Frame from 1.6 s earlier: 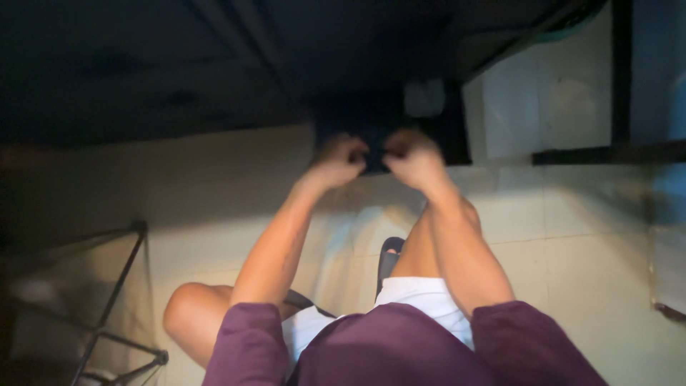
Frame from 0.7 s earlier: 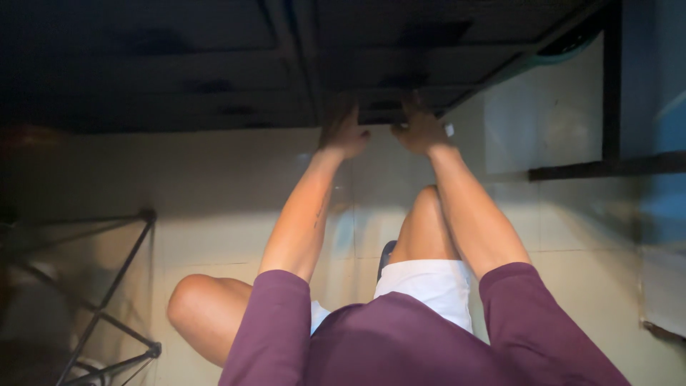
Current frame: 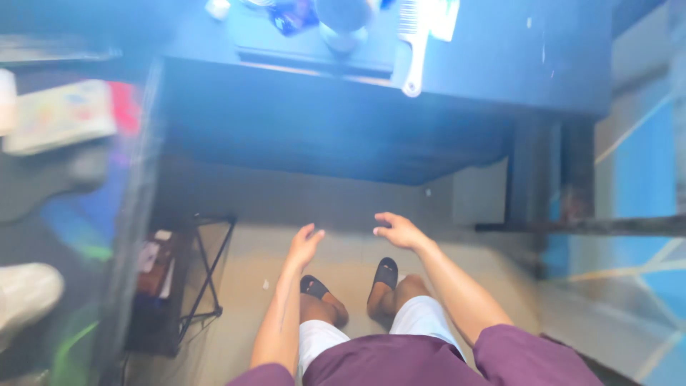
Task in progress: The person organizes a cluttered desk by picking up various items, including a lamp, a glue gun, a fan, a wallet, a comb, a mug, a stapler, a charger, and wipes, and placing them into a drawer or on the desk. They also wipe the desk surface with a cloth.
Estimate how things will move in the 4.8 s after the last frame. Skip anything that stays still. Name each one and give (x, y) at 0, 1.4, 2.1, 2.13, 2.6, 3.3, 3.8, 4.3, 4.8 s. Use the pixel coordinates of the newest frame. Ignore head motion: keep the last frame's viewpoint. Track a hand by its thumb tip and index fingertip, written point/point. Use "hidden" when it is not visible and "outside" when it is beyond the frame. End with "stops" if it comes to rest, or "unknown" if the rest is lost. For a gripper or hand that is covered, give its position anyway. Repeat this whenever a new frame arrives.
small white desk fan: (343, 15) (340, 2) (260, 3) (250, 4) (195, 17) outside outside stops
left hand: (323, 231)/(313, 223) outside outside outside outside/(150, 4) outside/(153, 2) outside outside outside
right hand: (375, 232)/(376, 215) outside outside outside outside outside outside outside outside

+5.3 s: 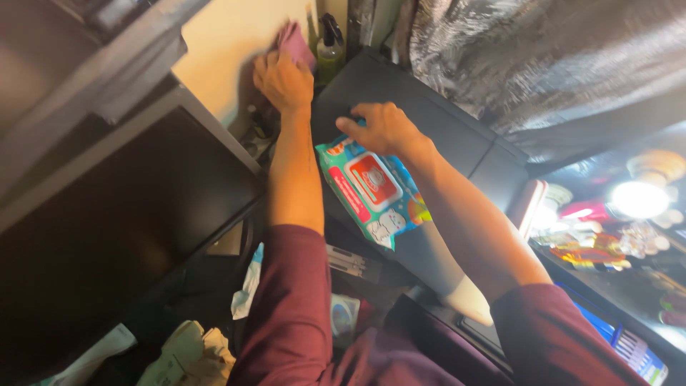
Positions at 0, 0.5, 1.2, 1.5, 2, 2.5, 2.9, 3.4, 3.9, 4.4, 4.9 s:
pink cloth: (293, 48) (451, 139) outside outside outside outside outside outside outside outside outside
left hand: (303, 67)/(287, 53) (424, 117)/(420, 105) outside outside outside outside outside outside outside outside outside
right hand: (341, 124)/(356, 115) (454, 167)/(480, 123) outside outside outside outside outside outside outside outside outside

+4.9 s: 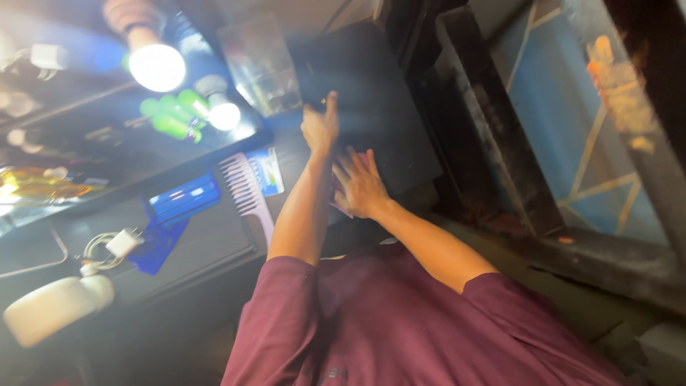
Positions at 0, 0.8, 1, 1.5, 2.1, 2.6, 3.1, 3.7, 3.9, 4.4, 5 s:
pink cloth: (345, 180) (379, 145) (365, 171) (340, 57) (381, 123) (352, 64) (353, 142) (360, 170) (360, 170) hidden hidden
black zip wallet: (315, 94) (317, 130) (315, 143) (303, 172) (315, 161) (309, 183) (303, 242) (291, 345) (287, 358) (274, 342) (262, 337)
left hand: (334, 93)/(312, 102) (324, 144)/(324, 152) (323, 159)/(323, 164) (311, 187)/(311, 188) (324, 180)/(324, 182) (321, 198)/(323, 201) (314, 253)/(317, 255) (306, 366)/(296, 350) (272, 339)/(265, 323) (258, 337)/(262, 323) (249, 331)/(251, 319)
right hand: (333, 193)/(333, 157) (389, 147)/(380, 131) (357, 191)/(359, 153) (328, 65)/(328, 37) (375, 126)/(373, 103) (340, 68)/(340, 41) (347, 172)/(348, 147) (301, 312)/(288, 323) (281, 334)/(286, 334) (270, 267)/(267, 274) (257, 258)/(250, 260)

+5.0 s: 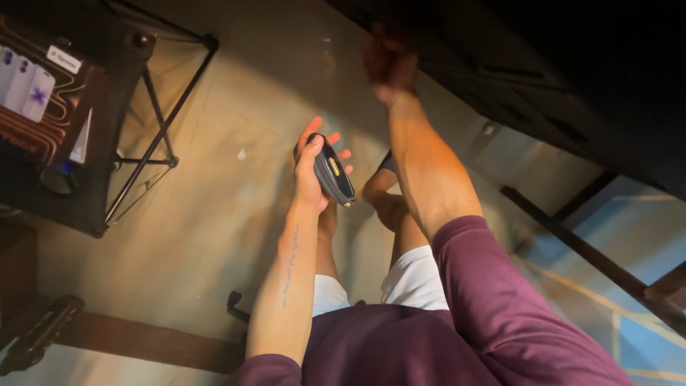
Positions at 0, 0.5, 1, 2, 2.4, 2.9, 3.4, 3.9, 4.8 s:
black zip wallet: (332, 172) (325, 180) (388, 160) (408, 156) hidden hidden hidden (374, 114) hidden
beige checkered wallet: hidden (335, 95) (331, 90) (394, 156) (414, 147) (404, 126) (375, 114) (367, 122) (372, 114)
left hand: (316, 140)/(316, 120) (304, 147)/(305, 128) (360, 112)/(362, 100) (394, 164)/(404, 139) (377, 127)/(370, 109) (352, 80)/(357, 76) (341, 60)/(339, 52) (343, 106)/(341, 79) (348, 109)/(346, 81)
right hand: (389, 41)/(378, 28) (334, 130)/(321, 127) (399, 169)/(380, 143) (408, 158)/(393, 150) (416, 156)/(412, 142) (407, 133)/(407, 117) (380, 123)/(379, 99) (385, 137)/(382, 104) (386, 133)/(389, 106)

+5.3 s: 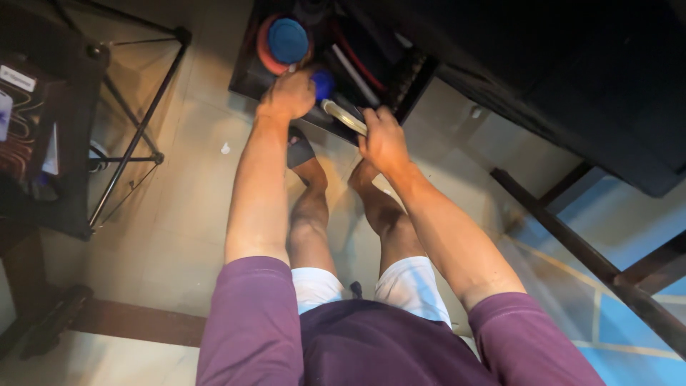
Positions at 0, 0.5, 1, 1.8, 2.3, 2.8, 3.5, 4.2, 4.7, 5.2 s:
black plastic drawer: (334, 71) (334, 71) (334, 71) (333, 63) (387, 22) hidden hidden hidden hidden hidden
lilac wide-tooth comb: hidden hidden hidden hidden outside outside outside outside (272, 156) (272, 115)
left hand: (314, 86)/(321, 64) (318, 93)/(316, 63) (310, 120)/(304, 104) (326, 137)/(303, 102) (357, 40)/(346, 14) (343, 140)/(337, 109) outside outside/(670, 237) (276, 158)/(274, 146) (275, 123)/(273, 114)
right hand: (362, 135)/(362, 111) (362, 121)/(362, 116) (350, 128)/(353, 120) (381, 161)/(371, 147) (427, 79)/(431, 50) outside outside (605, 345)/(644, 324) (369, 112)/(362, 103) (354, 35)/(358, 24)

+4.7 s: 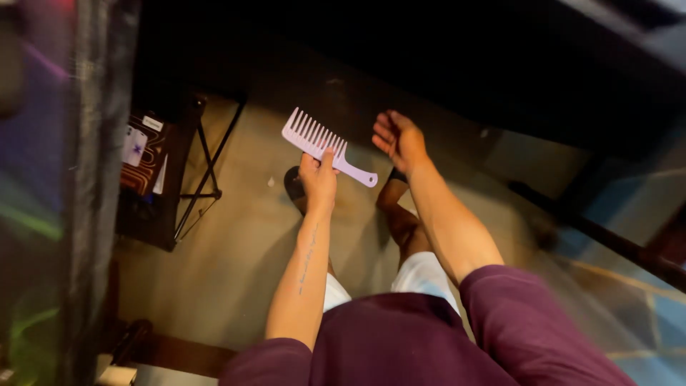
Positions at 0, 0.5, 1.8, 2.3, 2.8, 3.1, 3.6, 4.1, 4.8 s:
lilac wide-tooth comb: (327, 146) (319, 132) (334, 133) (337, 142) (331, 137) (342, 124) (335, 79) (333, 70) hidden
black plastic drawer: hidden hidden (356, 92) (356, 92) (356, 92) (356, 92) (356, 92) (353, 88) (369, 60)
slim white box: hidden hidden (360, 100) (395, 90) (400, 95) (394, 99) (394, 99) (394, 99) hidden
left hand: (330, 148)/(327, 141) (321, 138)/(320, 132) (335, 137)/(332, 132) (337, 147)/(334, 141) (331, 142)/(329, 136) (339, 123)/(333, 115) (327, 127)/(322, 122) (326, 130)/(317, 124) (363, 74)/(363, 69)
right hand: (394, 112)/(388, 109) (376, 71)/(378, 63) (363, 111)/(370, 94) (380, 109)/(378, 85) (385, 99)/(393, 83) (348, 138)/(350, 123) (336, 94)/(341, 89) (352, 129)/(347, 135) (398, 83)/(403, 82)

